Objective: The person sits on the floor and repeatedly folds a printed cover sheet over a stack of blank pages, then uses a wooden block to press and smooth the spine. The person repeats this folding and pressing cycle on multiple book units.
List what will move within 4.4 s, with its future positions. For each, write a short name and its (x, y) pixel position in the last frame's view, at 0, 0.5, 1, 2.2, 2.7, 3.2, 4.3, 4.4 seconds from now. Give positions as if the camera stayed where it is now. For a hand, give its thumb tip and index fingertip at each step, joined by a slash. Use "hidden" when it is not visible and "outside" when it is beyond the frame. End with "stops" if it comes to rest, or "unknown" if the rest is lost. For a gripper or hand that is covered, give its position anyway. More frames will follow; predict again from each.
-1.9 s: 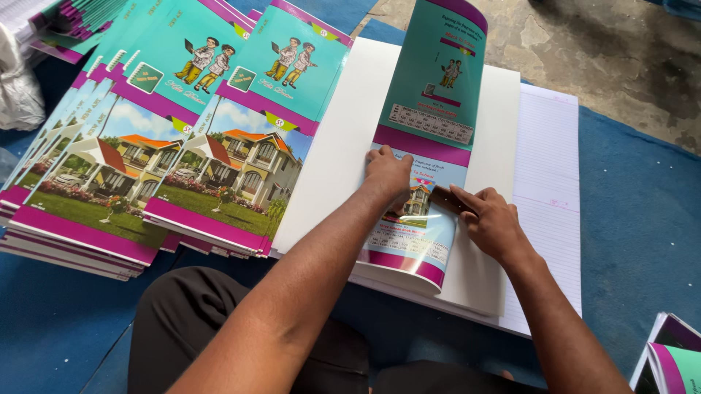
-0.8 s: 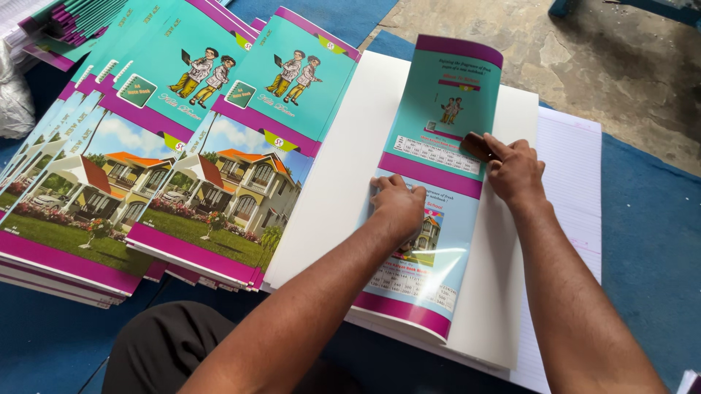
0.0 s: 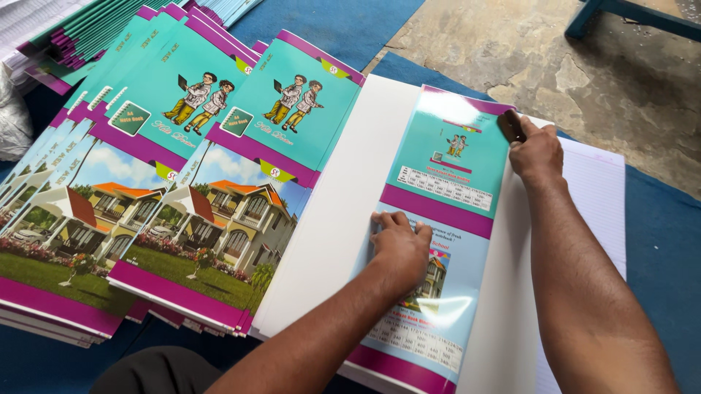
brown wooden block: (513, 128) (518, 115) (504, 139) (478, 298) (478, 387) outside (613, 391) (626, 390)
printed cover sheet with white reverse: (436, 213) (434, 214) (438, 213) (438, 220) (442, 229) (446, 223) (438, 221) (439, 222)
left hand: (410, 272)/(417, 220) (412, 267)/(413, 218) (419, 259)/(422, 216) (410, 282)/(420, 216) (409, 284)/(420, 218) (420, 270)/(418, 255) (470, 298)/(483, 264) (469, 293)/(471, 281)
right hand: (515, 144)/(524, 115) (516, 131)/(530, 106) (508, 157)/(510, 125) (483, 299)/(466, 270) (489, 378)/(458, 352) (501, 393)/(470, 361) (561, 320)/(589, 300) (538, 318)/(563, 306)

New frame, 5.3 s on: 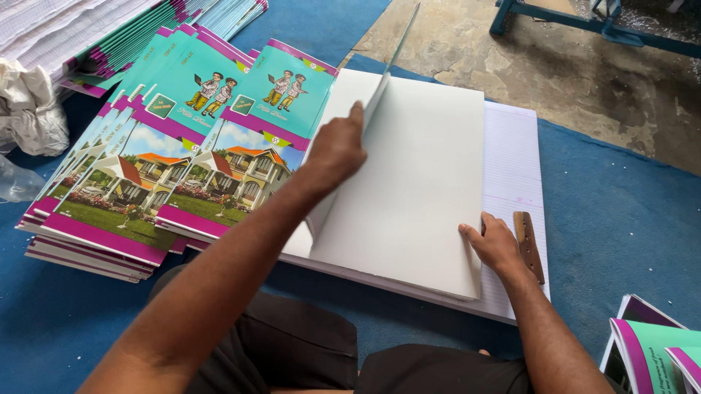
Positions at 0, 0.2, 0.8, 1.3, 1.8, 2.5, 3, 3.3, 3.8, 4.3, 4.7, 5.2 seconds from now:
printed cover sheet with white reverse: (356, 131) (346, 126) (279, 126) (256, 135) stops
printed cover sheet with white reverse: (398, 178) (398, 178) (398, 178) (398, 178) (380, 167) (388, 167) stops
left hand: (350, 141)/(353, 105) (329, 134)/(321, 120) (232, 130)/(232, 119) (205, 146)/(198, 126) (228, 150)/(223, 128) (302, 167)/(296, 178) (307, 182)/(298, 166) (305, 207)/(300, 206) (305, 231)/(301, 216) stops
right hand: (462, 227)/(473, 226) (461, 226)/(472, 230) (460, 226)/(472, 234) (458, 223)/(493, 219) (453, 220)/(481, 204) (472, 209)/(477, 196) (472, 211)/(476, 206) (473, 210)/(478, 204) (477, 213)/(482, 208) (461, 243)/(486, 242) (472, 232)/(485, 243) (476, 229)/(488, 244)

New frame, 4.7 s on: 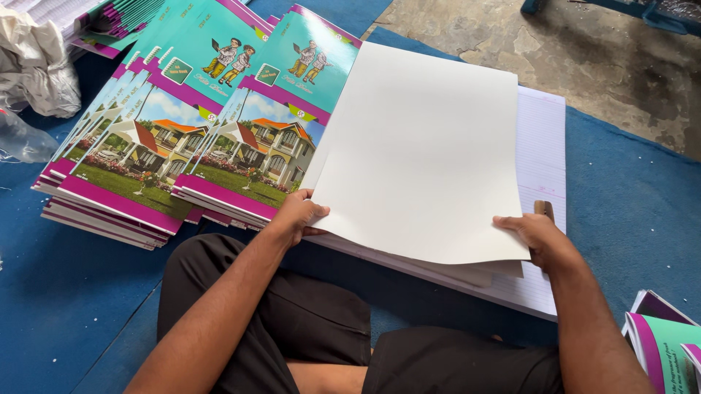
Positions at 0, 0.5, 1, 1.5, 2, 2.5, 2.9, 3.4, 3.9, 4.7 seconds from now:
printed cover sheet with white reverse: (423, 153) (420, 152) (422, 152) (421, 153) (433, 155) (451, 158) (462, 157) (451, 154) (446, 135) (426, 129)
left hand: (328, 208)/(325, 197) (326, 207)/(324, 195) (314, 191)/(325, 195) (369, 216)/(385, 221) (320, 189)/(328, 185) (348, 180)/(343, 170) (361, 184)/(357, 176) (370, 187)/(387, 167) (394, 134)/(389, 159) (391, 151)/(386, 154)
right hand: (495, 219)/(506, 231) (499, 217)/(507, 232) (494, 220)/(497, 233) (493, 220)/(496, 233) (505, 225)/(525, 205) (548, 204)/(547, 204) (560, 177)/(558, 172) (516, 160)/(517, 168) (416, 177)/(425, 157) (415, 141)/(443, 101)

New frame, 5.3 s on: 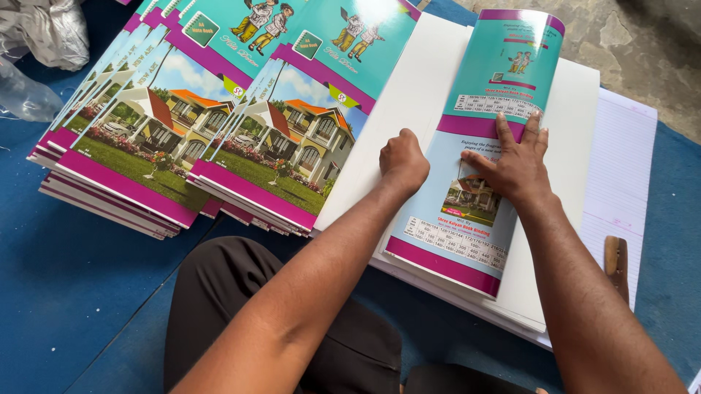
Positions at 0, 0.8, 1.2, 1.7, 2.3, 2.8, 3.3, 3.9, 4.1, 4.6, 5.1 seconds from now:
brown wooden block: (617, 271) (617, 271) (617, 271) (617, 271) (621, 273) (624, 275) (618, 258) (519, 210) (522, 190) (535, 124) (549, 87)
printed cover sheet with white reverse: (482, 137) (481, 142) (479, 145) (479, 145) (480, 146) (482, 146) (482, 147) (480, 147) (481, 146) (476, 149) (472, 153)
left hand: (413, 158)/(408, 145) (417, 156)/(420, 147) (445, 183)/(445, 158) (439, 212)/(458, 145) (438, 212)/(456, 145) (437, 219)/(455, 153) (437, 219)/(455, 154) (434, 213)/(454, 154) (437, 210)/(456, 155) (441, 207)/(456, 152) (450, 203)/(455, 151)
right hand: (461, 158)/(499, 118) (452, 161)/(489, 123) (456, 161)/(486, 126) (460, 158)/(494, 129) (532, 170)/(565, 139) (594, 263)/(622, 257) (591, 250)/(603, 244) (510, 223)/(504, 196) (515, 204)/(512, 179) (537, 145)/(536, 120) (545, 108)/(555, 85)

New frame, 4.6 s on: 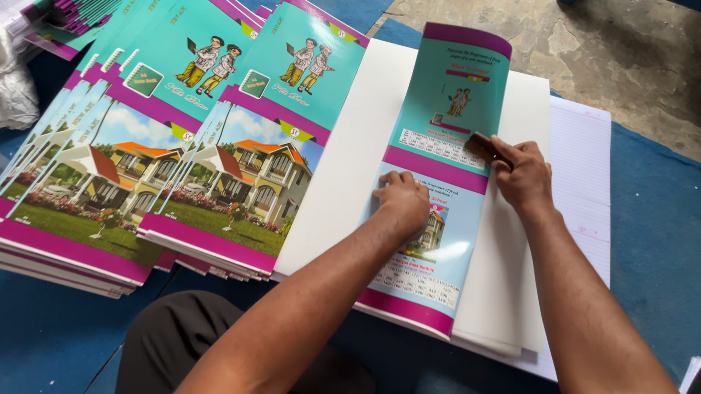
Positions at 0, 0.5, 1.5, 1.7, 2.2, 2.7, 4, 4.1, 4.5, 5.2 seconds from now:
brown wooden block: (485, 150) (499, 105) (501, 97) (499, 114) (486, 161) (478, 239) (481, 352) (491, 338) (596, 307) (611, 329)
printed cover sheet with white reverse: (436, 174) (434, 175) (435, 176) (435, 176) (434, 176) (436, 181) (438, 185) (437, 180) (439, 188) (429, 184)
left hand: (404, 238)/(416, 179) (413, 233)/(414, 178) (411, 232)/(413, 182) (407, 228)/(413, 182) (399, 241)/(410, 182) (401, 250)/(414, 179) (411, 221)/(409, 201) (415, 228)/(414, 208) (479, 269)/(454, 211) (461, 246)/(456, 243)
right hand: (497, 164)/(493, 139) (504, 124)/(511, 101) (505, 119)/(510, 96) (501, 136)/(504, 111) (485, 173)/(485, 148) (476, 237)/(466, 212) (477, 324)/(454, 302) (484, 314)/(466, 291) (563, 268)/(566, 249) (531, 262)/(556, 254)

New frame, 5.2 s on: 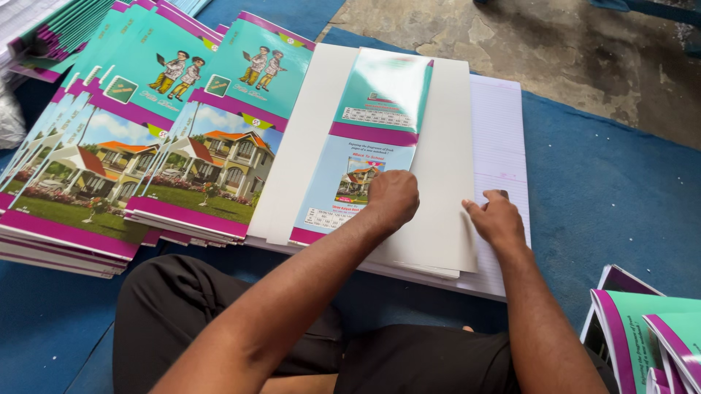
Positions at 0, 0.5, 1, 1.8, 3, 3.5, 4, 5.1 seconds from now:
printed cover sheet with white reverse: (369, 143) (358, 123) (303, 111) (235, 123) (236, 114) stops
printed cover sheet with white reverse: (375, 154) (375, 154) (375, 154) (375, 154) (387, 152) (408, 154) (400, 149) (375, 124)
left hand: (405, 195)/(402, 195) (375, 149)/(366, 150) (266, 108)/(270, 105) (163, 132)/(166, 122) (302, 172)/(298, 167) (327, 177)/(321, 169) (331, 177)/(331, 174) (355, 149)/(352, 155)
right hand: (464, 203)/(486, 197) (458, 208)/(478, 202) (462, 209)/(482, 204) (460, 209)/(479, 200) (480, 199)/(492, 179) (501, 170)/(503, 155) (460, 168)/(460, 139) (355, 171)/(357, 153)

